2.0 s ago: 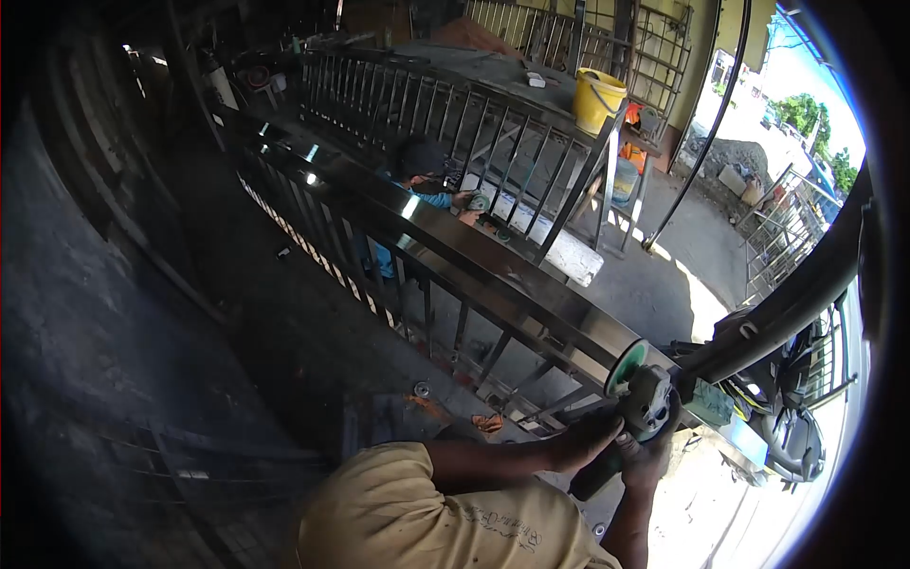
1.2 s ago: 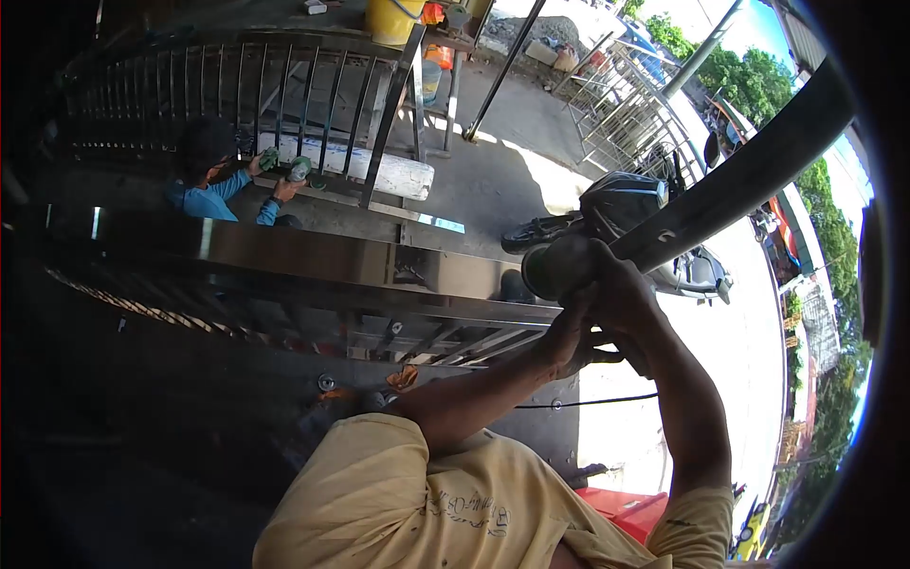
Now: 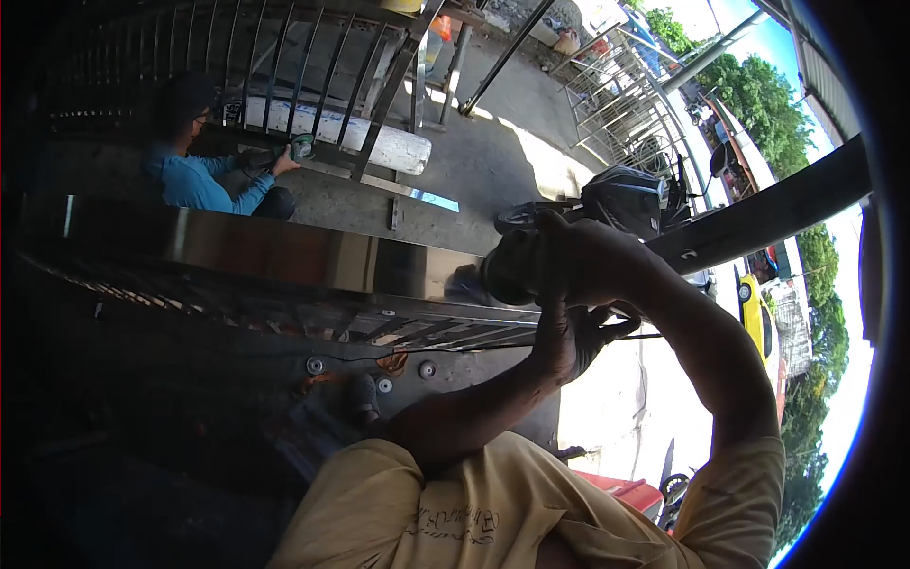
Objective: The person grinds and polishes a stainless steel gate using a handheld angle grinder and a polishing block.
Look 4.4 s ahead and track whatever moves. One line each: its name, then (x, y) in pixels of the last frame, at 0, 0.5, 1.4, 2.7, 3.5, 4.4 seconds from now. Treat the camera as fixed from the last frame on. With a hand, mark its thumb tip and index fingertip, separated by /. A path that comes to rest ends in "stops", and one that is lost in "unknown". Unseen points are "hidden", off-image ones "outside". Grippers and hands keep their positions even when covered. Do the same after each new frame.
angle grinder with green polishing disc: (532, 270) (480, 274) (489, 298) (608, 337) (662, 437) (622, 347)
green polishing compound block: (635, 308) (635, 308) (635, 308) (635, 308) (630, 307) (326, 192)
left hand: (558, 275)/(611, 266) (519, 285)/(575, 263) (522, 323)/(559, 307) (597, 371)/(593, 367) (636, 329)/(642, 296) (339, 234)/(302, 199)
right hand: (550, 284)/(535, 246) (516, 297)/(502, 222) (518, 337)/(519, 253) (606, 372)/(630, 337) (672, 441)/(661, 428) (615, 365)/(631, 331)

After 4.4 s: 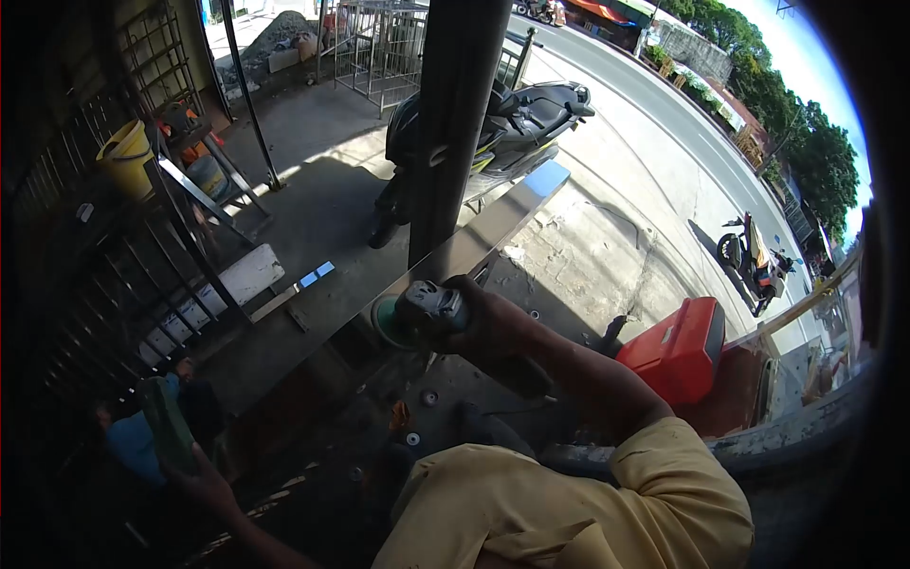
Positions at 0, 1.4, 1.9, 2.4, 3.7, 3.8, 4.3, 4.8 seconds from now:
angle grinder with green polishing disc: (444, 316) (498, 211) (503, 228) (491, 242) (294, 456) (313, 442) (353, 411) (485, 291)
green polishing compound block: (169, 424) (180, 412) (205, 447) (208, 443) (201, 426) stops
left hand: (188, 446)/(158, 446) (193, 437)/(163, 430) (218, 473)/(187, 462) (220, 468)/(188, 455) (214, 452)/(179, 440) stops
right hand: (443, 346)/(448, 285) (485, 226)/(487, 186) (513, 250)/(512, 212) (502, 266)/(497, 223) (309, 491)/(305, 413) (324, 476)/(329, 402) (351, 444)/(362, 375) (453, 306)/(483, 278)

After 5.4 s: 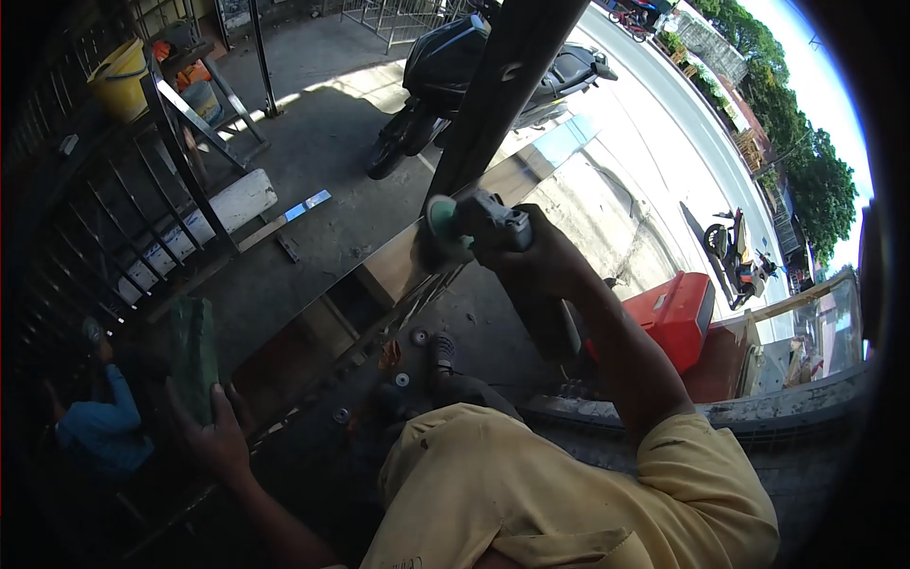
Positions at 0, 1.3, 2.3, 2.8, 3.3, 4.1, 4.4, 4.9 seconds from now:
angle grinder with green polishing disc: (509, 245) (602, 136) (558, 144) (573, 142) (335, 308) (568, 300) (568, 311) (571, 316)
green polishing compound block: (193, 360) (169, 363) (154, 399) (163, 369) (186, 336) (174, 349) (384, 361) (436, 350)
left hand: (211, 389)/(167, 377) (209, 349)/(164, 351) (179, 389)/(150, 388) (190, 378)/(155, 375) (196, 370)/(155, 363) (212, 386)/(170, 371) (424, 391)/(396, 350) (463, 335)/(453, 341)
right hand: (487, 264)/(507, 223) (588, 135)/(591, 132) (579, 160)/(564, 124) (582, 164)/(566, 109) (388, 340)/(316, 249) (562, 301)/(572, 286) (566, 312)/(569, 300) (577, 306)/(572, 301)

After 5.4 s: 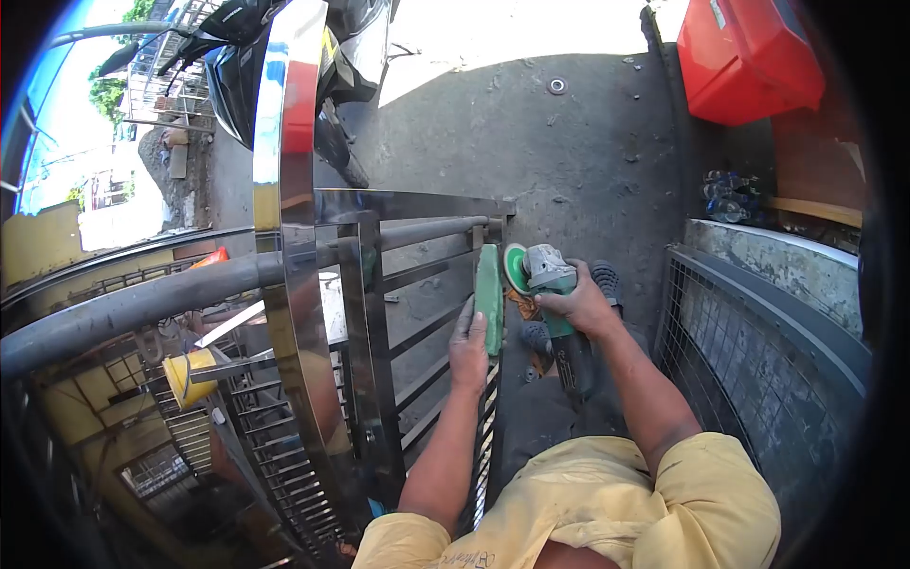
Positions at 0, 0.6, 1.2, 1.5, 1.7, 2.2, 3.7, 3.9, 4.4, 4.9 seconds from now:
angle grinder with green polishing disc: (556, 299) (563, 267) (552, 290) (521, 300) (488, 332) (477, 393) (404, 511) (395, 482) (406, 534) (383, 496)
green polishing compound block: (489, 299) (527, 257) (546, 289) (542, 318) stops
left hand: (480, 311)/(482, 297) (522, 269)/(516, 258) (543, 287)/(537, 284) (531, 281)/(529, 269) (518, 347)/(495, 323) (525, 410)/(503, 392) (431, 502)/(400, 495) (425, 474)/(404, 461) (428, 522)/(392, 513) (417, 489)/(393, 474)
right hand: (539, 301)/(569, 263) (553, 270)/(569, 240) (542, 299)/(553, 261) (515, 311)/(517, 273) (488, 347)/(481, 309) (510, 370)/(507, 339) (425, 513)/(397, 507) (413, 493)/(396, 483) (422, 522)/(389, 530) (413, 495)/(386, 509)

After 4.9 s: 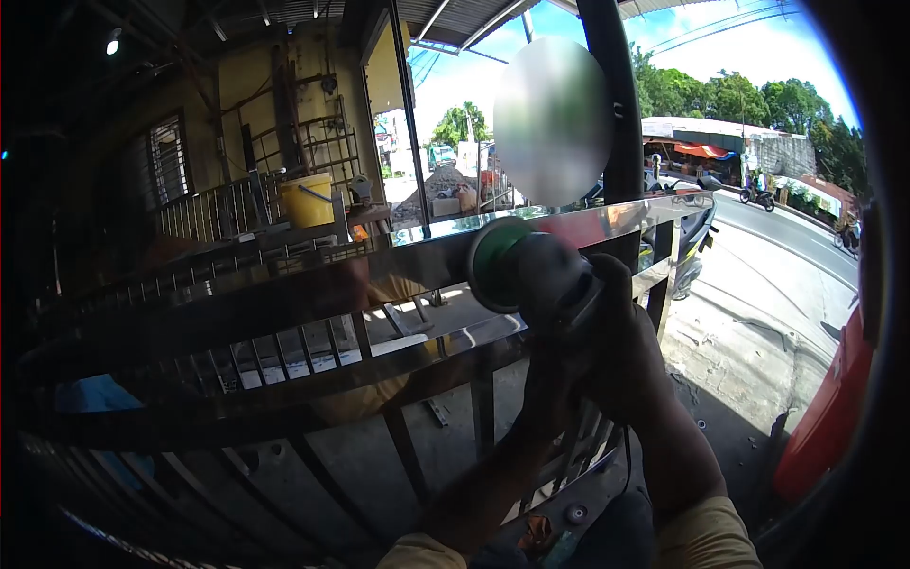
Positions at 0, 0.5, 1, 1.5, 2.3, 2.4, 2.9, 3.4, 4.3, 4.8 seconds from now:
angle grinder with green polishing disc: (552, 287) (564, 255) (545, 254) (527, 286) (615, 258) (644, 255) (515, 308) (658, 267) (644, 274) (652, 276)
left hand: (578, 345)/(575, 308) (595, 314)/(611, 278) (572, 329)/(584, 273) (581, 338)/(575, 300) (629, 306)/(627, 280) (653, 284)/(654, 266) (557, 358)/(540, 309) (667, 291)/(653, 273) (648, 317)/(635, 298) (264, 310)/(246, 286)
right hand: (549, 349)/(591, 263) (581, 309)/(606, 222) (568, 310)/(582, 222) (547, 343)/(580, 254) (612, 304)/(646, 246) (638, 281)/(668, 240) (551, 364)/(569, 278) (644, 287)/(667, 256) (631, 302)/(659, 271) (645, 295)/(661, 264)

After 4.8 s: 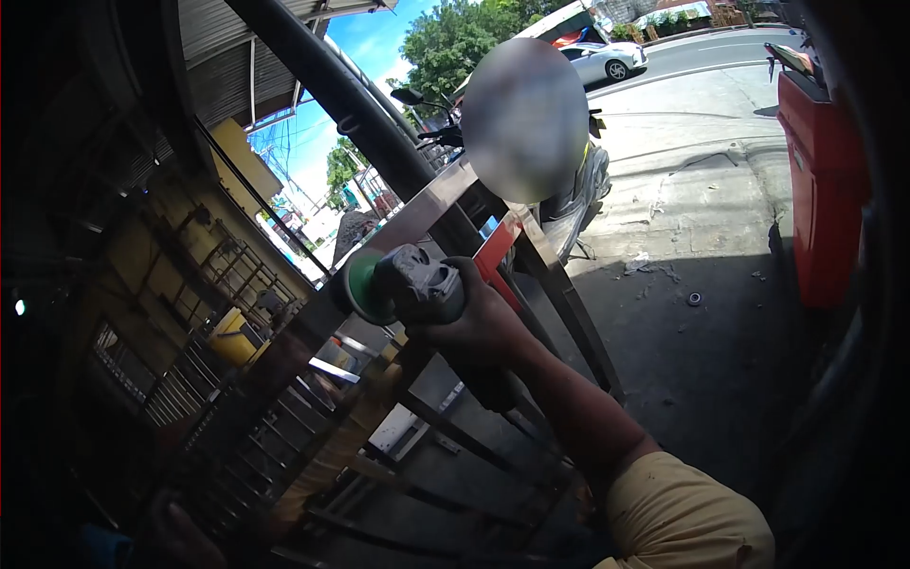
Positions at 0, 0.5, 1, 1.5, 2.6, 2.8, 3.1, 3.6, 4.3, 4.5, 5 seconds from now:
angle grinder with green polishing disc: (429, 296) (470, 241) (515, 221) (480, 215) (442, 230) (527, 191) (423, 235) (524, 185) (410, 293) (475, 253) (246, 493)
left hand: (170, 498)/(162, 487) (139, 455)/(151, 477) (144, 451)/(156, 474) (147, 450)/(157, 474) (152, 452)/(154, 465) (154, 450)/(152, 463) (153, 448)/(158, 468) stops
right hand: (417, 332)/(446, 265) (452, 260)/(479, 222) (493, 203)/(504, 197) (470, 244)/(495, 195) (447, 265)/(473, 207) (492, 188)/(530, 159) (438, 266)/(455, 210) (491, 174)/(530, 146) (417, 337)/(437, 267) (447, 276)/(483, 225) (284, 521)/(262, 451)

